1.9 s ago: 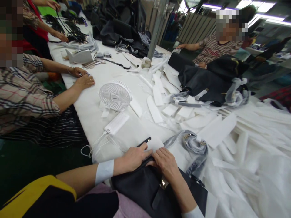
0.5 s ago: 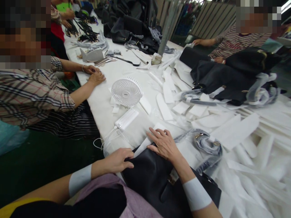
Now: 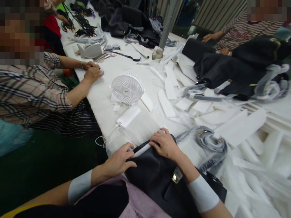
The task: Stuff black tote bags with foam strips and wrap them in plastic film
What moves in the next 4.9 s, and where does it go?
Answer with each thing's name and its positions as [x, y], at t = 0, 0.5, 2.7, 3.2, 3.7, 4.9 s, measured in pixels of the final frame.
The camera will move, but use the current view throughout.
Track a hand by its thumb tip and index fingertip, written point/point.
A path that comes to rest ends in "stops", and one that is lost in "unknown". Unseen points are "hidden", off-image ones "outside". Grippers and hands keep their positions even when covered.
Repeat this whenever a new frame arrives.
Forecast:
black tote bag: [168, 182] [171, 177] [180, 202] stops
clear plastic film strip: hidden hidden outside outside outside [175, 199]
right hand: [149, 143]/[152, 145] [149, 142]/[151, 146] outside outside outside [147, 175]/[153, 179]

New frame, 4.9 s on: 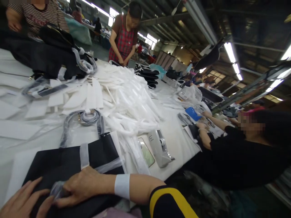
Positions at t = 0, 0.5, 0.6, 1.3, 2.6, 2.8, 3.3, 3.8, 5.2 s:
clear plastic film strip: [98, 171] [99, 170] [98, 170] [97, 165] [92, 170] [91, 171] [89, 169] [91, 168] [88, 171]
right hand: [51, 209]/[71, 193] [58, 196]/[66, 187] [59, 194]/[63, 189] [59, 183]/[57, 182] [64, 190]/[65, 185] [61, 184]/[59, 183] stops

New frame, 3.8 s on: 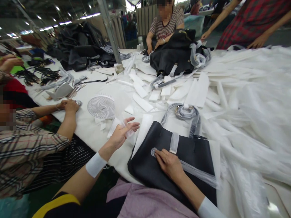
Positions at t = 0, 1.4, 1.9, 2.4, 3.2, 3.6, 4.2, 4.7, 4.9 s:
clear plastic film strip: [184, 166] [183, 166] [174, 161] [169, 158] [172, 164] [169, 162] [164, 162] [166, 164] [167, 164]
left hand: [133, 120]/[134, 118] [158, 124]/[168, 127] [173, 149]/[182, 148] [165, 144]/[170, 139] [184, 178]/[186, 155] [183, 181]/[190, 162] [196, 192]/[207, 186] [195, 195]/[208, 189] [195, 196]/[207, 190]
right hand: [157, 154]/[154, 152] [157, 155]/[155, 152] [159, 159]/[157, 151] [171, 154]/[168, 144] [202, 175]/[202, 167] [208, 177]/[205, 171] [212, 182]/[209, 174] [212, 187]/[210, 182] [214, 201]/[207, 186]

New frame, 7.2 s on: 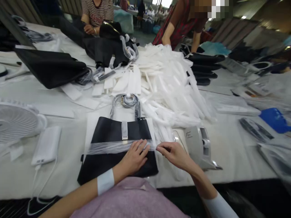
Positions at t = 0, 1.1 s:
right hand: [158, 147]/[158, 154] [154, 143]/[163, 149]

